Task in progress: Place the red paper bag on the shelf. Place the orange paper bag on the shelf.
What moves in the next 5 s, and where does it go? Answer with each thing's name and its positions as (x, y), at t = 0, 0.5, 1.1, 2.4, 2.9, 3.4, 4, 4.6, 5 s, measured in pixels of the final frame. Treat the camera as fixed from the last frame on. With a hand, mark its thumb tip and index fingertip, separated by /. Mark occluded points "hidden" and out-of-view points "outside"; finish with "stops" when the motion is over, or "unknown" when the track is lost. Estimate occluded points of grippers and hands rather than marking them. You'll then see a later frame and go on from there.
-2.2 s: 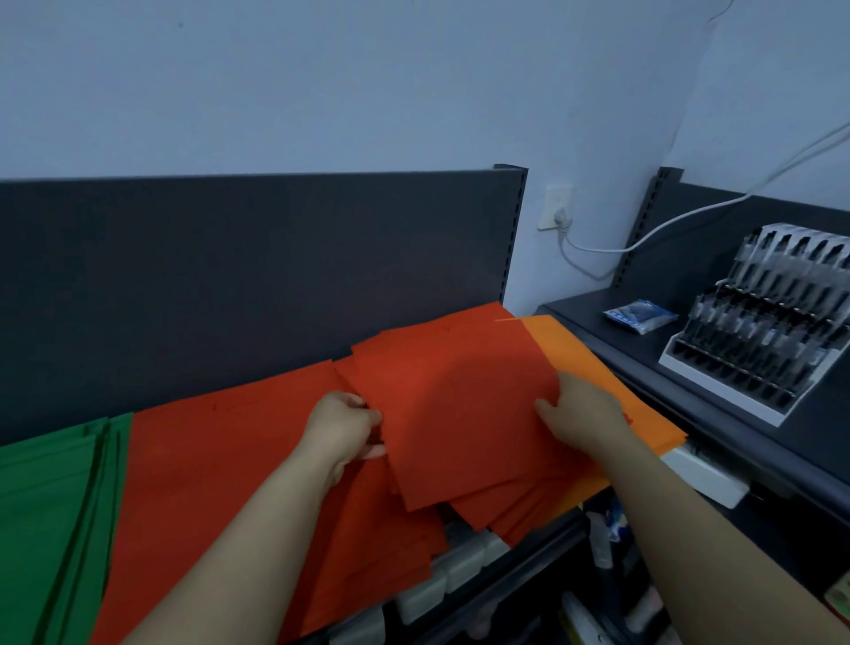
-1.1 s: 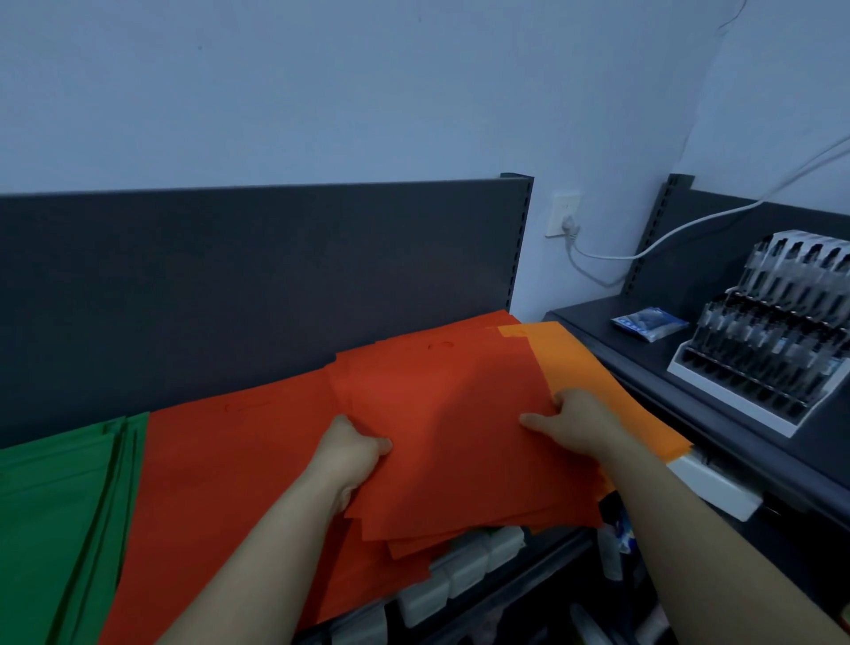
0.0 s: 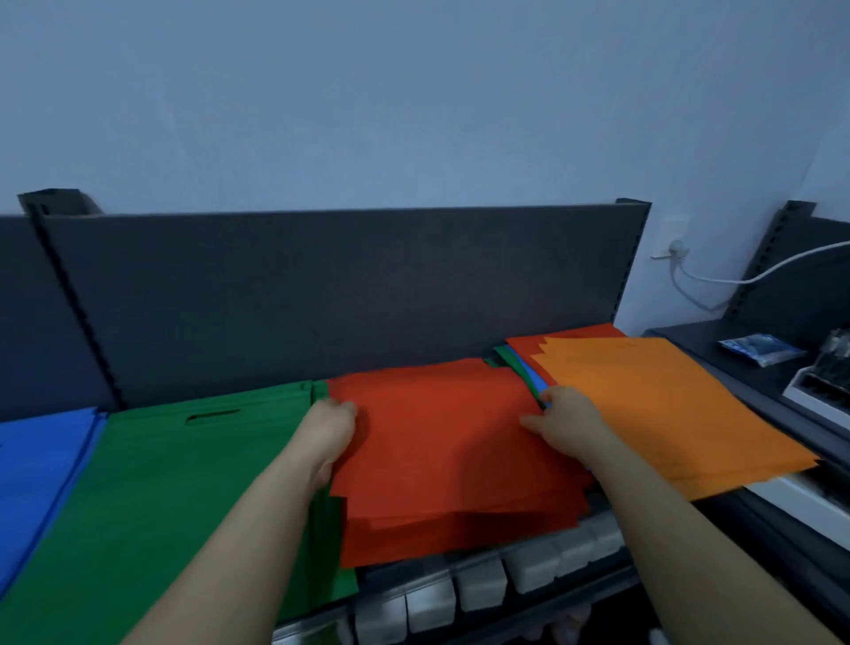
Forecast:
bunch of red bags: (441, 439) (437, 462) (411, 436) stops
bunch of orange bags: (664, 406) (664, 406) (664, 406) (585, 423) (583, 415) (422, 410) outside outside outside
left hand: (357, 415)/(368, 416) (357, 454)/(332, 442) (448, 407)/(430, 393) (540, 409)/(521, 393) (543, 383)/(510, 355) (351, 401)/(313, 369) outside outside outside
right hand: (522, 416)/(538, 410) (512, 465)/(527, 432) (597, 421)/(610, 402) (684, 424)/(683, 426) (657, 390)/(658, 372) (493, 368)/(500, 339) outside/(27, 419) outside outside

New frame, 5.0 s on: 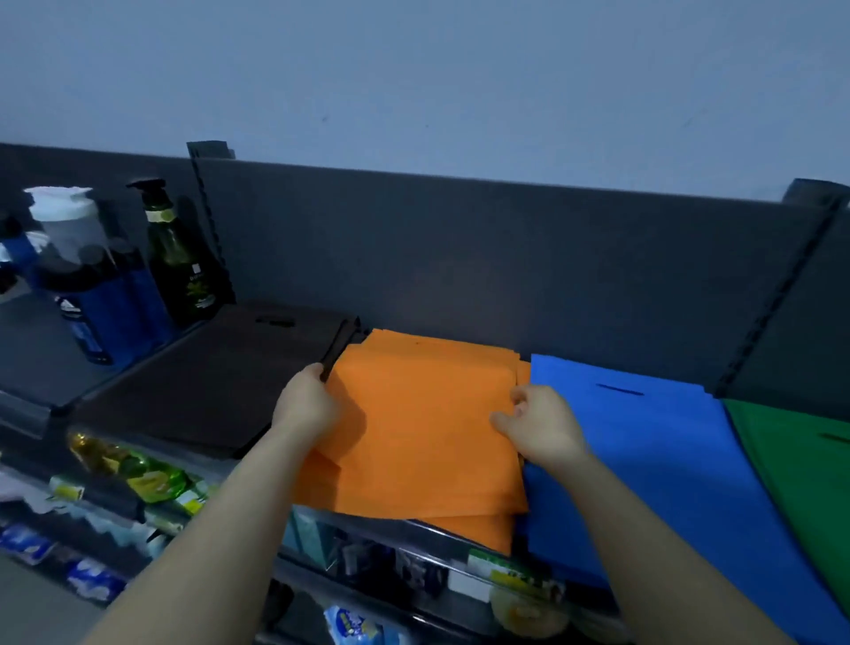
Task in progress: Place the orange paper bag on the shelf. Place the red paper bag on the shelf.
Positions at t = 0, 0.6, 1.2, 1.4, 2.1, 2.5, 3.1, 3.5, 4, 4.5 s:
bunch of orange bags: (422, 428) (456, 423) stops
left hand: (329, 393)/(317, 359) (460, 380)/(459, 354) outside outside outside outside outside outside outside outside
right hand: (494, 414)/(516, 408) (614, 439)/(633, 413) outside outside outside outside outside outside outside outside

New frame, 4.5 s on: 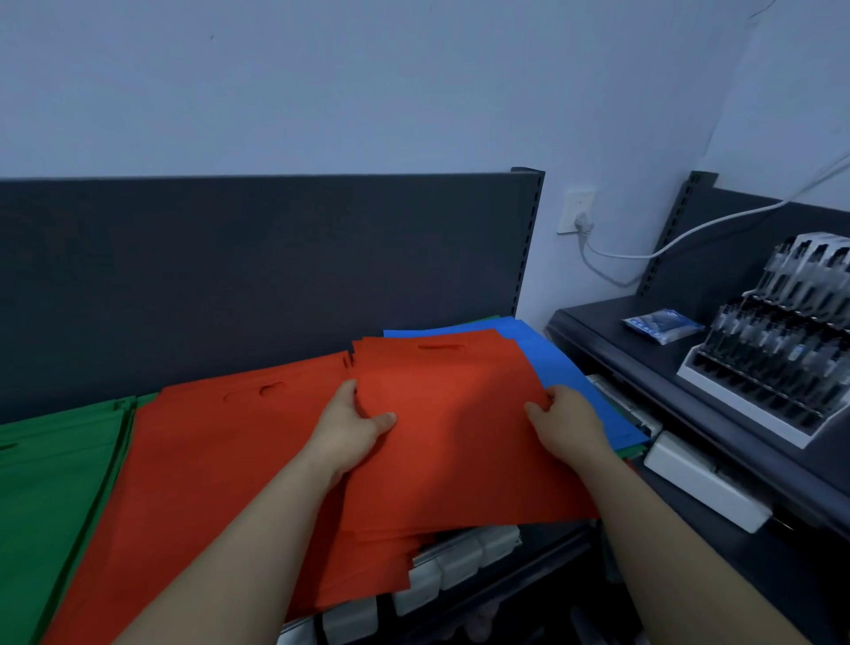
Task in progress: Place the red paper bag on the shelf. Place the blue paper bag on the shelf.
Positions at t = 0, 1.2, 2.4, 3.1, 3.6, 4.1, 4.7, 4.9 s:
bunch of red bags: (452, 436) (242, 478) stops
bunch of blue bags: (551, 366) (551, 366) (442, 411) (416, 401) (102, 444) outside outside outside
left hand: (397, 417)/(380, 388) (236, 435)/(225, 416) (386, 408)/(344, 381) (347, 350)/(334, 290) outside outside outside outside
right hand: (529, 402)/(544, 398) (431, 413)/(455, 389) (548, 412)/(538, 406) (493, 357)/(514, 379) (252, 321)/(267, 316) outside outside outside

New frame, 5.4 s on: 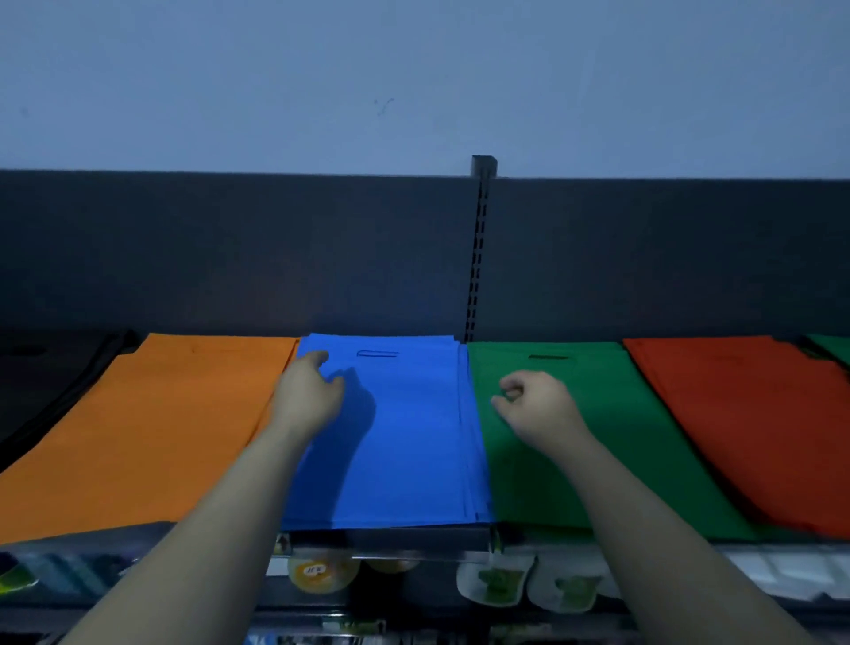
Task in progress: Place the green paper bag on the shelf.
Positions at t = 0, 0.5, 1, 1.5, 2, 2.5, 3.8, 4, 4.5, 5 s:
bunch of green bags: (834, 346) (834, 346) (834, 346) outside outside outside outside outside outside (688, 333)
left hand: (334, 376)/(320, 352) (605, 349)/(604, 341) outside/(848, 390) outside outside outside outside outside outside (712, 310)/(699, 285)
right hand: (494, 396)/(501, 385) (765, 391)/(769, 382) outside outside outside outside outside outside outside outside

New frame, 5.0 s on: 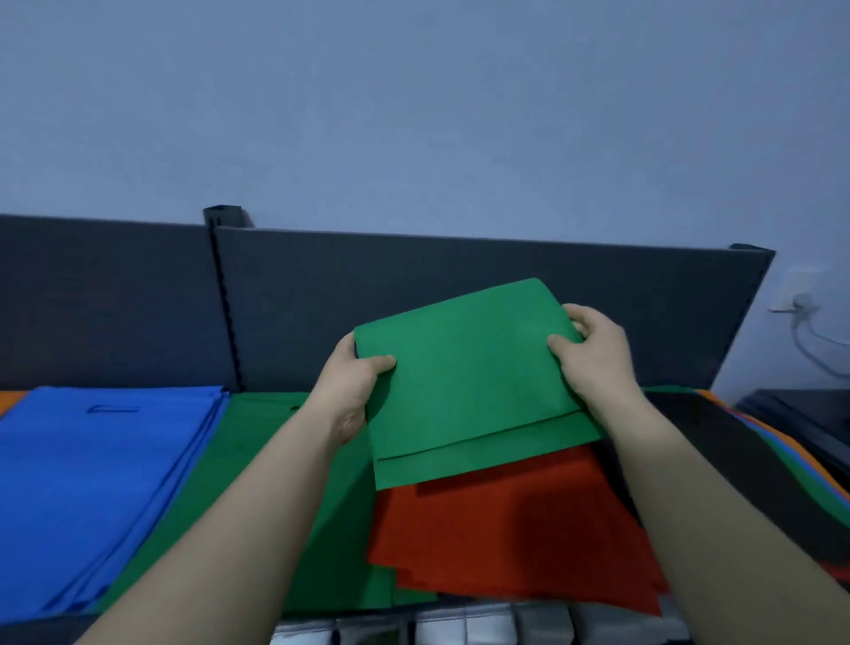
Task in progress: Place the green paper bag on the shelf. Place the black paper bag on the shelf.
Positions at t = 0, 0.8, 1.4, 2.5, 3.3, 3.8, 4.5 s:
bunch of green bags: (471, 379) (324, 486) (275, 463) stops
bunch of black bags: (737, 465) (737, 465) (737, 465) (639, 473) (659, 477) (642, 332) (321, 400)
left hand: (391, 360)/(390, 335) (178, 471)/(180, 445) (455, 411)/(452, 398) (612, 456)/(612, 423) (638, 437)/(627, 401) (595, 321)/(567, 287) (121, 419)/(120, 358)
right hand: (555, 334)/(558, 305) (362, 482)/(385, 460) (595, 459)/(609, 444) (737, 494)/(754, 483) (783, 450)/(785, 449) (790, 291)/(783, 293) (344, 347)/(340, 350)

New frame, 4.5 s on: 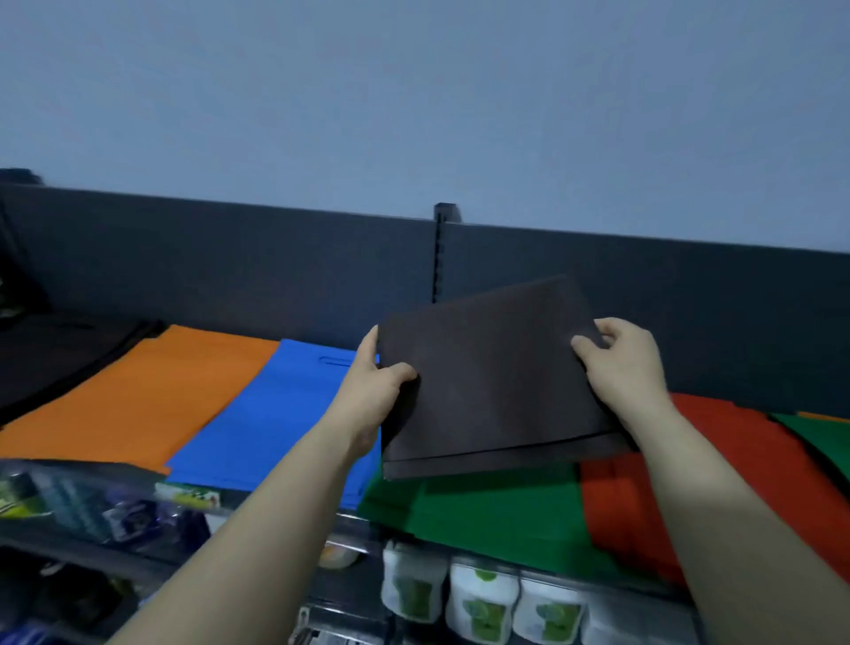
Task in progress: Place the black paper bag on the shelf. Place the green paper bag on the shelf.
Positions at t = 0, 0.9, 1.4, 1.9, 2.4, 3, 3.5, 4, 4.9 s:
bunch of black bags: (494, 383) (201, 364) (143, 352) (140, 400) (160, 406) (146, 390) (146, 390) hidden hidden
left hand: (412, 372)/(412, 325) (29, 351)/(28, 321) outside outside outside (3, 316)/(32, 296) (171, 358)/(200, 338) (393, 415)/(417, 389) (735, 444)/(735, 425)
right hand: (578, 337)/(573, 338) (199, 295)/(196, 295) (100, 290)/(118, 282) (62, 353)/(71, 354) (47, 362)/(73, 359) (98, 353)/(132, 341) (249, 419)/(287, 402) (511, 524)/(548, 506) outside

